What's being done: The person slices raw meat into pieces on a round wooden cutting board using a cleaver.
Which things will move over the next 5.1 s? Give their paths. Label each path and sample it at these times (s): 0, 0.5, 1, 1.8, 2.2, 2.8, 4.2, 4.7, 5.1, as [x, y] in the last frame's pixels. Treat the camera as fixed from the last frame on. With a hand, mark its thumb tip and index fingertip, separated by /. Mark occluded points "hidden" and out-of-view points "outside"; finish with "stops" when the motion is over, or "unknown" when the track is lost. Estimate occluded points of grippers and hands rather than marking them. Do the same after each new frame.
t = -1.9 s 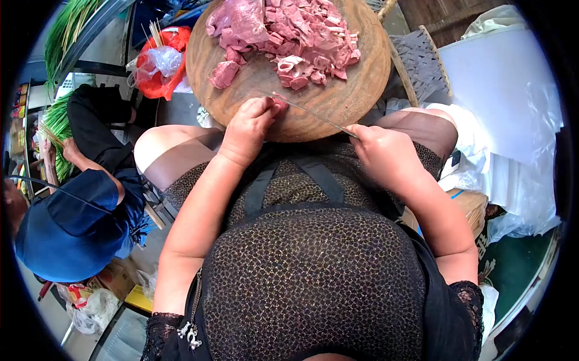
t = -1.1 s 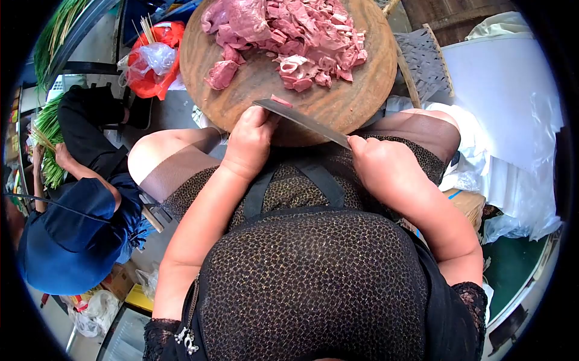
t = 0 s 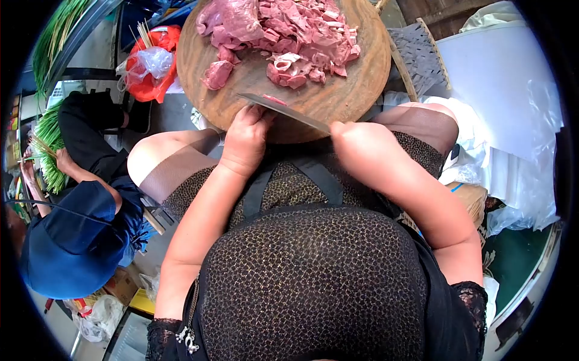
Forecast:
steel cleaver: [289, 112] [300, 114] [296, 120] [298, 117] [282, 106] [293, 121] [287, 122] [253, 108] [287, 119]
small piece of raw meat: [272, 106] [269, 109] [266, 107] [268, 109] [267, 110] [267, 109] [265, 109] stops
left hand: [270, 124]/[277, 109] [263, 124]/[271, 112] [269, 116]/[277, 107] [262, 126]/[270, 112] [259, 126]/[269, 112] [265, 126]/[271, 110] [261, 127]/[261, 115] [262, 128]/[263, 116] [263, 127]/[266, 114]
right hand: [341, 139]/[341, 139] [345, 137]/[347, 134] [356, 149]/[358, 145] [352, 142]/[355, 141] [333, 124]/[333, 126] [352, 151]/[354, 149] [348, 146]/[348, 142] [307, 124]/[309, 124] [343, 144]/[343, 138]

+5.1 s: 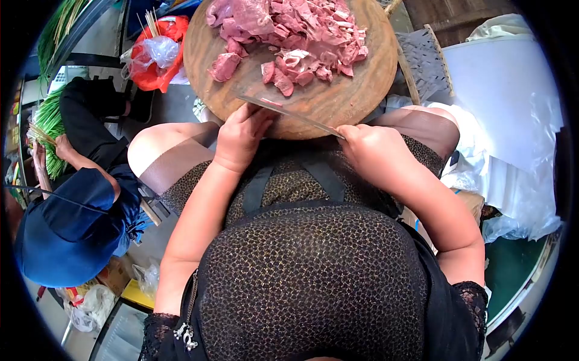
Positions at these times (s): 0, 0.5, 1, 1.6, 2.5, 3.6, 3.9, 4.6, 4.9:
steel cleaver: [293, 115] [287, 112] [282, 101] [296, 119] [248, 102] [268, 113] [240, 101] [288, 108] [286, 117]
left hand: [267, 121]/[271, 108] [266, 122]/[272, 109] [264, 116]/[264, 104] [268, 118]/[271, 108] [263, 120]/[268, 110] [258, 119]/[266, 109] [260, 121]/[266, 112] [264, 118]/[271, 105] [264, 112]/[265, 98]
right hand: [347, 142]/[347, 137] [341, 135]/[345, 138] [334, 123]/[337, 125] [351, 144]/[355, 144] [302, 122]/[305, 124] [322, 136]/[324, 136] [292, 118]/[294, 120] [335, 136]/[340, 134] [340, 146]/[342, 144]

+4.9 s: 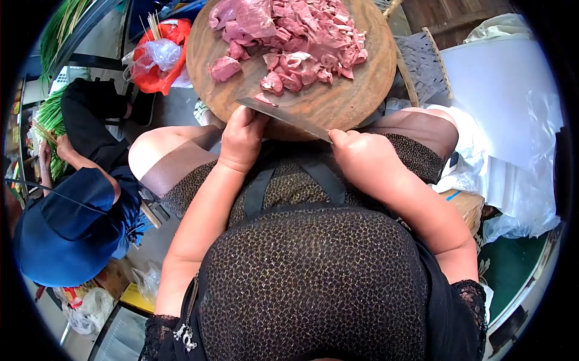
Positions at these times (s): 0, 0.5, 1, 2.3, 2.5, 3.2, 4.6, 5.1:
steel cleaver: [288, 118] [268, 108] [281, 112] [282, 121] [269, 117] [283, 115] [244, 106] [272, 117]
left hand: [266, 113]/[267, 100] [265, 116]/[269, 103] [265, 117]/[265, 108] [262, 120]/[263, 108] [259, 120]/[264, 106] [261, 114]/[265, 100] [257, 126]/[268, 111] [258, 126]/[267, 113]
right hand: [341, 146]/[343, 145] [321, 135]/[322, 136] [334, 139]/[336, 137] [338, 147]/[337, 138] [327, 143]/[327, 140] [337, 142]/[338, 138] [298, 124]/[300, 124] [328, 140]/[330, 141]

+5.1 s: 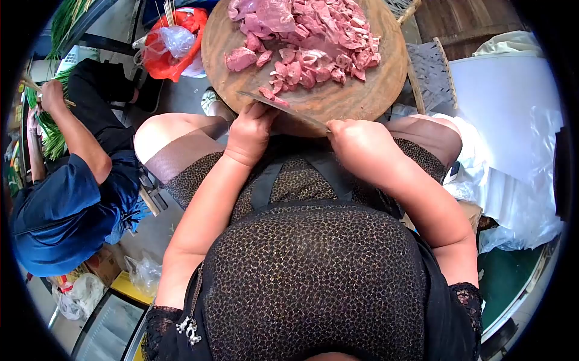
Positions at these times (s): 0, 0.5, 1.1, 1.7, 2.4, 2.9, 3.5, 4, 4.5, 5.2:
steel cleaver: [286, 109] [274, 92] [261, 90] [354, 69] [355, 68] [355, 68] [333, 79] [332, 82] [314, 103] [312, 107]
oblong chunk of raw meat: [240, 60] [240, 60] [240, 60] [240, 60] hidden hidden [254, 72] [283, 97] [291, 102] [288, 101]
left hand: [269, 118]/[279, 106] [266, 121]/[278, 111] [266, 118]/[276, 109] [281, 72]/[276, 64] [253, 70]/[253, 57] [249, 56]/[250, 37] [245, 62]/[248, 44] [283, 107]/[282, 76] [287, 107]/[293, 97] [291, 108]/[297, 98]
right hand: [340, 136]/[340, 138] [323, 119]/[326, 119] [309, 116]/[310, 118] [374, 110]/[374, 108] [374, 108]/[376, 107] [376, 110]/[377, 107] [364, 112]/[369, 111] [364, 116]/[367, 113] [361, 139]/[355, 124] [367, 139]/[368, 136]

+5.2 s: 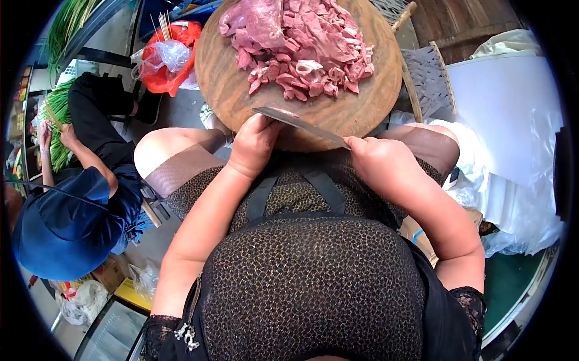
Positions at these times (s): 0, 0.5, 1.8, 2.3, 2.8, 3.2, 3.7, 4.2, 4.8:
steel cleaver: [302, 125] [283, 116] [274, 96] [295, 125] [273, 101] [292, 128] [267, 93] [292, 129] [281, 124]
oblong chunk of raw meat: [280, 118] [280, 116] [278, 123] [278, 121] [274, 125] [272, 125] [270, 123] [271, 124] [266, 123]
left hand: [283, 125]/[289, 115] [276, 130]/[288, 118] [271, 133]/[281, 121] [276, 130]/[282, 120] [268, 136]/[277, 125] [273, 133]/[278, 127] [267, 136]/[277, 126] [270, 134]/[278, 125] [262, 135]/[270, 128]
right hand: [359, 156]/[359, 152] [336, 140]/[336, 141] [324, 128]/[326, 124] [351, 152]/[353, 152] [321, 129]/[323, 126] [344, 155]/[348, 153] [313, 125]/[318, 123] [344, 158]/[347, 157] [331, 151]/[335, 147]

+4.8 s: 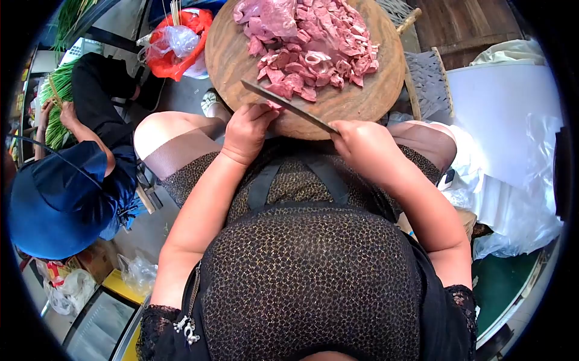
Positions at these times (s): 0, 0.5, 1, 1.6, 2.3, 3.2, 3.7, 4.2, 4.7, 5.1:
steel cleaver: [289, 106] [299, 110] [273, 103] [292, 110] [308, 63] [336, 72] [334, 73] [333, 74] [293, 121] [271, 110]
flat slice of raw meat: hidden hidden hidden hidden hidden [279, 81] [284, 81] [279, 110] [279, 107] [276, 104]
left hand: [268, 119]/[277, 112] [271, 116]/[281, 106] [269, 116]/[278, 107] [266, 120]/[278, 111] [270, 83]/[277, 65] [260, 81]/[260, 69] [278, 88]/[279, 75] [273, 105]/[269, 95] [271, 119]/[272, 110] [266, 118]/[277, 107]
right hand: [337, 135]/[340, 133] [346, 138]/[348, 134] [322, 130]/[330, 130] [341, 133]/[348, 133] [340, 104]/[338, 97] [358, 114]/[358, 113] [357, 114]/[358, 115] [356, 114]/[358, 114] [340, 149]/[339, 142] [323, 134]/[323, 133]

